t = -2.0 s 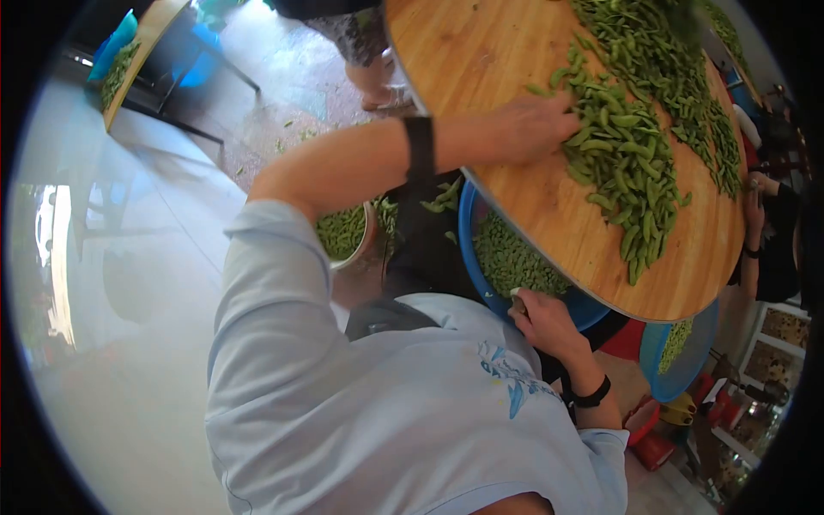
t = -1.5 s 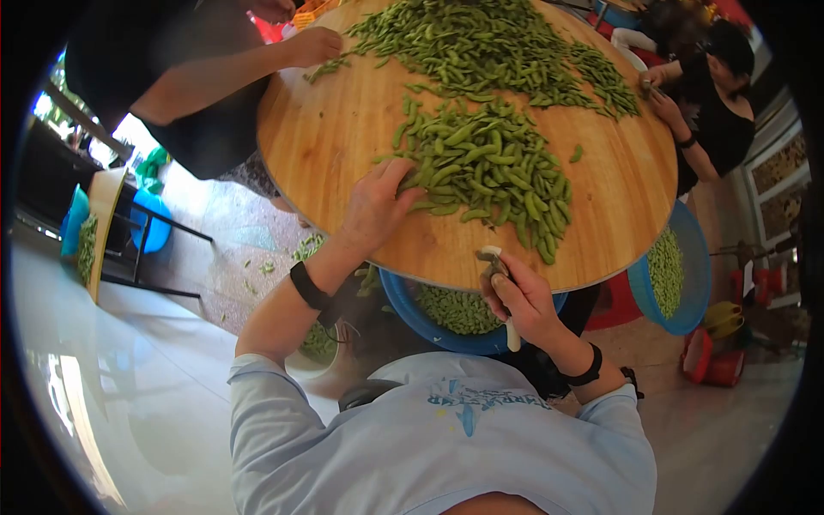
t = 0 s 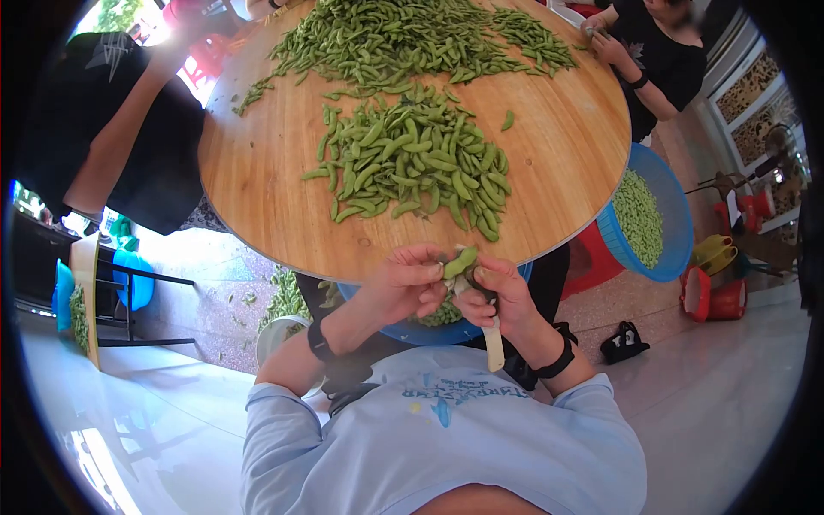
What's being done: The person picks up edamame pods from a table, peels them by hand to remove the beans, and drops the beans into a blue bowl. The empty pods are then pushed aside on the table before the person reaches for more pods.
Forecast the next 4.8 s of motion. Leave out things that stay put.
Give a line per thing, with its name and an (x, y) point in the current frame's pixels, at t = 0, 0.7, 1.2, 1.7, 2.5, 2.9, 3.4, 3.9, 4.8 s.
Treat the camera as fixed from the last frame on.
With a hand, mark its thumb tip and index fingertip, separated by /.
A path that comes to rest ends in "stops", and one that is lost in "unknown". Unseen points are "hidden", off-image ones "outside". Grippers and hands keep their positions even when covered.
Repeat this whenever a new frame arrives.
small knife with cream handle: (491, 327) (485, 316) (473, 295) (476, 308) (481, 327) (475, 324) (478, 323) (488, 336) hidden
green edamame pod: (460, 263) (456, 259) (453, 279) (428, 319) hidden hidden hidden hidden hidden
green edamame pod: (406, 207) (406, 207) (406, 207) (406, 207) (427, 238) (439, 257) (447, 258) (444, 271) (447, 274)
left hand: (434, 271)/(447, 258) (440, 265)/(450, 266) (434, 295)/(445, 282) (417, 328)/(420, 326) (399, 218)/(398, 204) (424, 261)/(432, 262) (426, 260)/(438, 255) (437, 280)/(434, 262) (440, 270)/(456, 266)
right hand: (483, 270)/(456, 258) (467, 279)/(456, 253) (453, 294)/(459, 251) (444, 320)/(443, 309) (463, 293)/(451, 267) (460, 276)/(436, 247) (462, 280)/(445, 250) (467, 283)/(447, 277) (463, 294)/(455, 265)

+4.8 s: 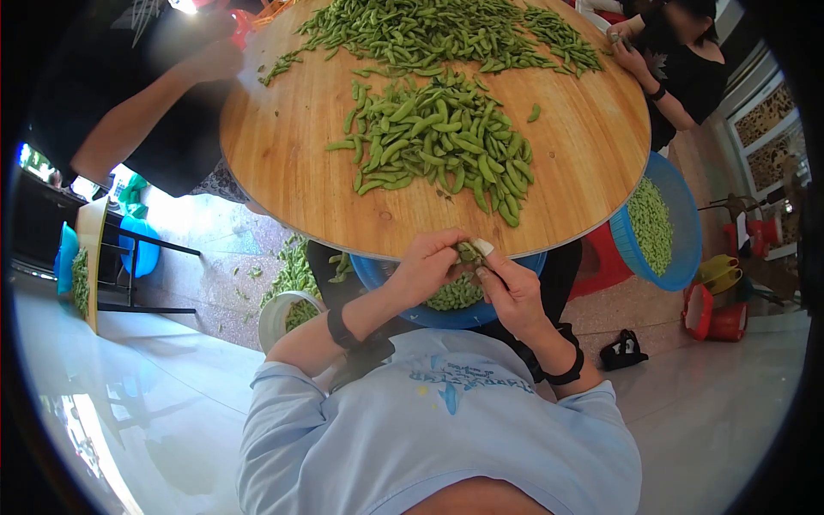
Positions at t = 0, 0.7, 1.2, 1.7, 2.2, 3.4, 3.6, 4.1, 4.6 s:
small knife with cream handle: hidden (525, 326) (507, 323) (497, 324) (490, 307) (499, 316) (498, 308) (495, 269) (500, 278)
green edamame pod: (467, 252) (489, 258) (386, 239) (298, 203) stops
green edamame pod: (369, 187) (369, 187) (369, 187) (412, 210) (458, 237) (466, 244) (472, 242) (477, 262) (471, 272)
left hand: (461, 248)/(476, 246) (471, 274)/(490, 253) (383, 258)/(384, 238) (353, 188)/(350, 181) (444, 241)/(450, 240) (460, 254)/(456, 242) (458, 253)/(464, 255) (467, 278)/(468, 271) (458, 280)/(470, 268)
right hand: (482, 274)/(477, 244) (504, 278)/(498, 244) (485, 276)/(483, 236) (474, 275)/(464, 241) (477, 257)/(456, 232) (486, 257)/(469, 249) (486, 260)/(471, 247) (481, 262)/(487, 243) (491, 274)/(491, 259)

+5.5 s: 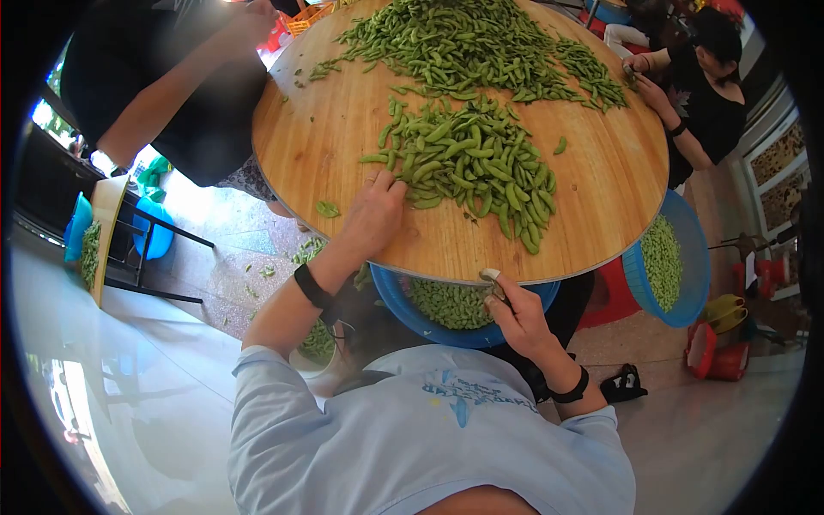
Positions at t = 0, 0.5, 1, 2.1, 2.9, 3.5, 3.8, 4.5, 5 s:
small knife with cream handle: (501, 296) (506, 327) (508, 329) (519, 288) (511, 308) (505, 324) (506, 332) (516, 333) (514, 333)
green edamame pod: hidden (488, 253) (489, 261) (500, 266) hidden hidden hidden hidden hidden
green edamame pod: hidden hidden hidden hidden hidden (452, 245) (486, 266) stops
left hand: (396, 199)/(402, 187) (474, 261)/(479, 258) (477, 262)/(483, 256) (484, 276)/(489, 265) (352, 272)/(351, 266) (444, 252)/(447, 247) (475, 271)/(481, 268) (478, 269)/(486, 266) (478, 281)/(480, 276)
right hand: (489, 301)/(488, 280) (503, 276)/(482, 251) (501, 282)/(485, 255) (500, 275)/(515, 246) (491, 308)/(485, 289) (500, 282)/(487, 251) (499, 287)/(485, 255) (506, 284)/(487, 266) (502, 288)/(485, 271)

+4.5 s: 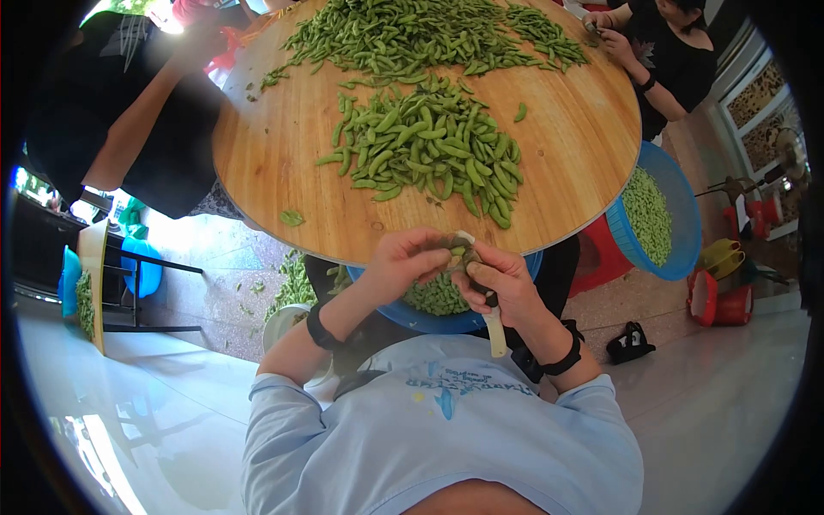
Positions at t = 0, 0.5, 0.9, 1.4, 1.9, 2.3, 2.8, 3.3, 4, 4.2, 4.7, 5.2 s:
small knife with cream handle: (493, 315) (491, 315) (476, 276) (461, 286) (468, 293) (473, 299) (480, 307) stops
green edamame pod: hidden hidden hidden hidden hidden hidden (447, 229) (453, 235) (460, 240) (463, 248) (455, 258) (463, 257)
left hand: (444, 255)/(452, 250) (445, 267)/(447, 261) (444, 276)/(450, 265) (439, 286)/(445, 286) (325, 280)/(330, 268) (342, 164)/(336, 156) (432, 236)/(432, 231) (438, 242)/(439, 238) (440, 242)/(445, 242) (442, 249)/(447, 252) (450, 270)/(450, 264) (447, 264)/(452, 269)
right hand: (474, 266)/(452, 250) (471, 270)/(451, 255) (460, 269)/(463, 245) (461, 281)/(449, 267) (458, 297)/(455, 284) (461, 291)/(460, 275) (468, 252)/(446, 244) (470, 257)/(446, 239) (471, 255)/(451, 245) (468, 256)/(455, 247) (465, 258)/(458, 254) (465, 262)/(460, 260)

